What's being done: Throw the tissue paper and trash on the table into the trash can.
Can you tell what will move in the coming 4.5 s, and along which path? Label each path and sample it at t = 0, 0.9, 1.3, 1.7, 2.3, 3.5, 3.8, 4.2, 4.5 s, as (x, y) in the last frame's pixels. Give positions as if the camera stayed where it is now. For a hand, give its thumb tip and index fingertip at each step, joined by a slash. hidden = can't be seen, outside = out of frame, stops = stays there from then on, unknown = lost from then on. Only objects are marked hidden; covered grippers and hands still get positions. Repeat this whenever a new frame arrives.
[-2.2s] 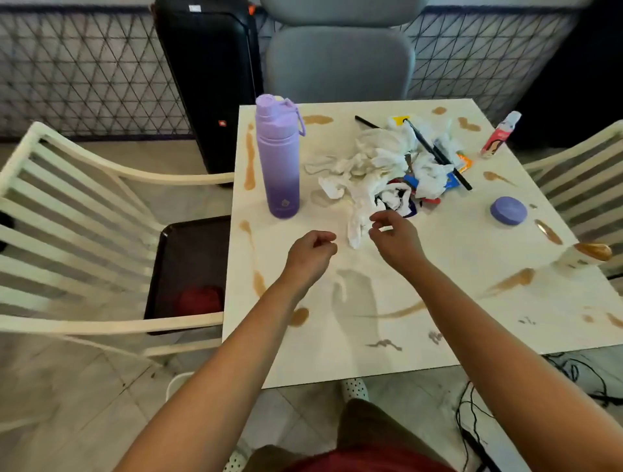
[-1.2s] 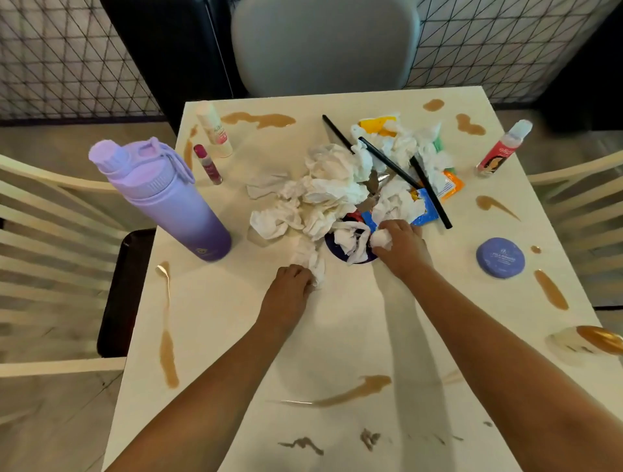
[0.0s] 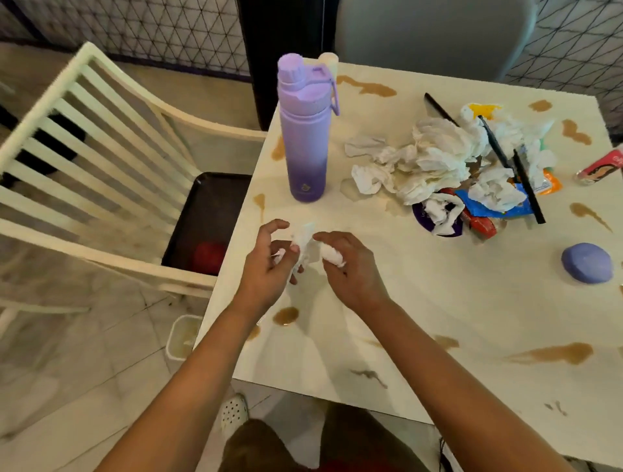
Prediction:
crumpled white tissue: (300, 245) (117, 370) (167, 354) (181, 341) (147, 356) hidden hidden hidden hidden
small white tissue wad: (332, 255) (167, 363) (203, 356) (213, 344) hidden hidden hidden hidden hidden
large crumpled white tissue: (438, 159) (438, 159) (438, 159) (438, 159) (438, 159) (438, 159) (438, 159) (453, 155) (441, 167)
crumpled white tissue ball: (496, 188) (496, 188) (496, 188) (496, 188) (496, 188) (496, 188) (496, 188) (484, 185) (478, 192)
left hand: (286, 247)/(283, 229) (107, 378)/(102, 367) (161, 361)/(163, 354) (180, 347)/(178, 342) (138, 360)/(143, 350) (362, 234)/(369, 222) (411, 193)/(416, 167) (455, 168)/(474, 124) (424, 177)/(460, 146)
right hand: (321, 262)/(307, 239) (166, 370)/(172, 355) (203, 362)/(206, 353) (207, 350)/(219, 339) (174, 357)/(171, 348) (446, 253)/(451, 237) (491, 223)/(495, 207) (482, 199)/(489, 179) (484, 207)/(480, 201)

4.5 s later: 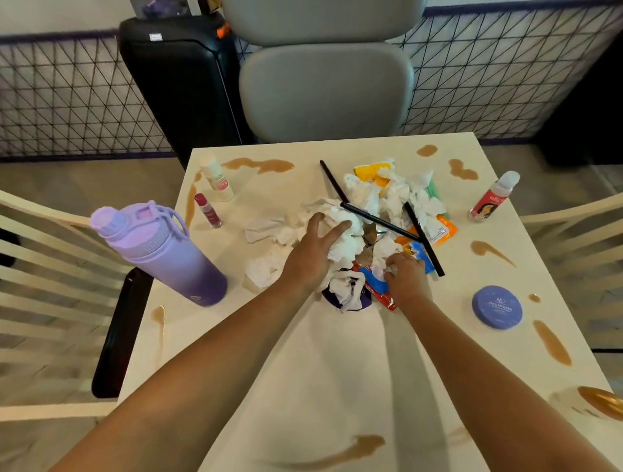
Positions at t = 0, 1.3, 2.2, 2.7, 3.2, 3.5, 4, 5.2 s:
large crumpled white tissue: (342, 238) (217, 321) outside outside (142, 455) (150, 459) (150, 459) hidden
crumpled white tissue ball: (386, 253) (281, 313) outside outside (165, 453) outside hidden hidden
left hand: (321, 258)/(346, 222) (182, 339)/(172, 323) outside outside (138, 469)/(133, 463) outside outside (321, 317)/(319, 283)
right hand: (393, 269)/(389, 261) (263, 345)/(263, 332) outside outside (165, 460)/(176, 443) outside outside (389, 310)/(394, 289)

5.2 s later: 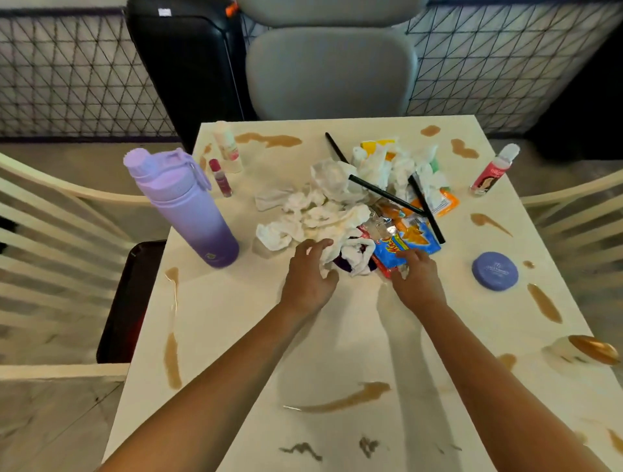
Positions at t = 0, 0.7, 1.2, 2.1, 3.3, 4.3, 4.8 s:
long crumpled white tissue: (338, 220) (338, 216) (292, 235) outside (108, 439) (78, 467) (78, 467)
blue snack wrapper: (405, 245) (411, 254) (374, 251) outside (178, 429) stops
left hand: (333, 271)/(331, 241) (317, 238)/(315, 219) (277, 268)/(283, 256) outside (128, 432)/(137, 435) (116, 464)/(123, 450) outside
right hand: (396, 269)/(400, 251) (412, 266)/(407, 255) (376, 264)/(379, 245) (7, 458)/outside (172, 437)/(181, 418) (145, 463)/(150, 447) outside/(3, 428)

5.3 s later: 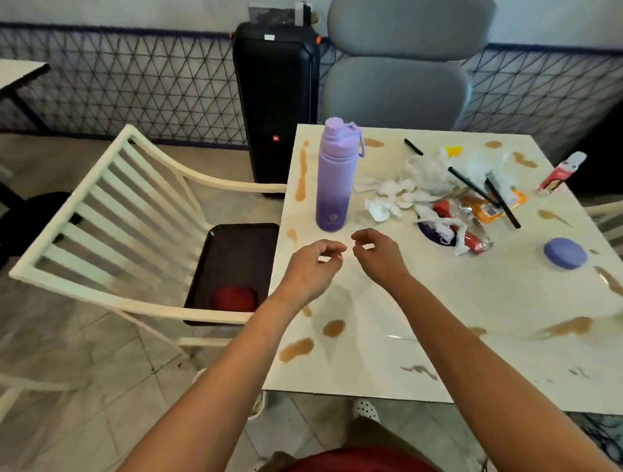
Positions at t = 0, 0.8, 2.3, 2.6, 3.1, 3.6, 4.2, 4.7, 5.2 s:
crumpled white tissue piece: (382, 208) (382, 208) (351, 239) (231, 314) (127, 404) (170, 399) (195, 390) (206, 391) (193, 397)
red and tan foil wrapper: (464, 225) (464, 225) (407, 227) (254, 289) (192, 385) (230, 385) (239, 387) (250, 396) (241, 392)
left hand: (345, 254)/(355, 247) (401, 230)/(399, 202) (350, 249)/(354, 232) (229, 319)/(228, 305) (138, 422)/(138, 403) (183, 412)/(182, 401) (221, 397)/(213, 386) (238, 409)/(233, 388) (225, 396)/(225, 391)
right hand: (366, 247)/(360, 238) (483, 257)/(480, 236) (404, 240)/(418, 222) (260, 317)/(264, 286) (215, 387)/(208, 364) (241, 391)/(230, 379) (251, 399)/(241, 381) (255, 401)/(250, 387) (243, 402)/(241, 392)

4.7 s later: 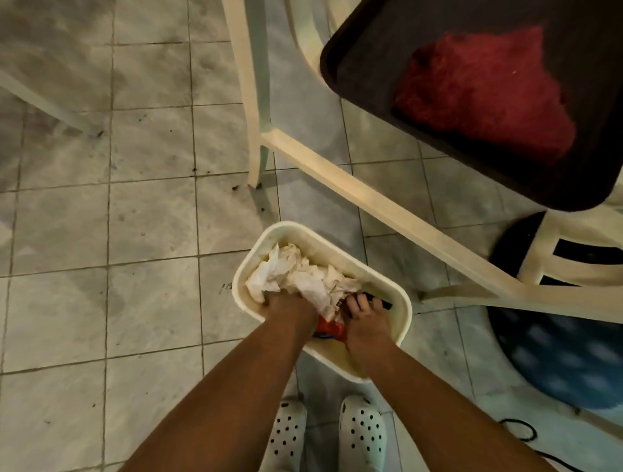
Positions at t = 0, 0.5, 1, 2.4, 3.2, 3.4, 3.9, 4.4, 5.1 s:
crumpled white tissue piece: (277, 272) (285, 322) (285, 322) hidden hidden hidden hidden hidden hidden
red and tan foil wrapper: (334, 313) (345, 314) (347, 323) stops
left hand: (309, 327)/(309, 282) (331, 324)/(327, 305) unknown
right hand: (345, 333)/(341, 300) (353, 350)/(348, 321) unknown

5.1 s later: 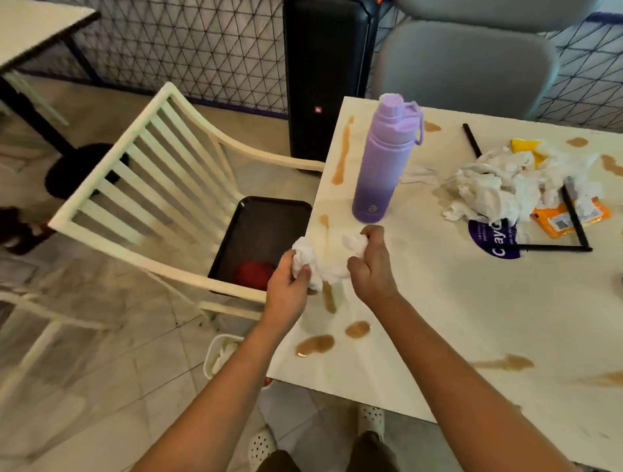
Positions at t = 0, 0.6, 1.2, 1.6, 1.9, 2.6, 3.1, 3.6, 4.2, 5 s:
small crumpled white tissue: (306, 260) (134, 341) (159, 364) (185, 365) (201, 358) (209, 362) (147, 398) hidden hidden hidden
twisted white tissue strip: (352, 248) (184, 319) (215, 348) (240, 356) (241, 355) (235, 358) (176, 390) hidden hidden hidden
left hand: (298, 267)/(299, 251) (144, 340)/(141, 328) (164, 365)/(159, 360) (192, 366)/(185, 360) (204, 361)/(199, 353) (212, 365)/(215, 356) (167, 342)/(177, 329) (314, 351)/(328, 333) (440, 321)/(453, 310) (482, 224)/(491, 205)
right hand: (340, 257)/(347, 239) (192, 327)/(189, 301) (221, 357)/(217, 340) (241, 361)/(242, 349) (244, 360)/(247, 347) (239, 371)/(240, 363) (191, 347)/(196, 333) (366, 329)/(366, 310) (513, 333)/(507, 316) (551, 268)/(545, 258)

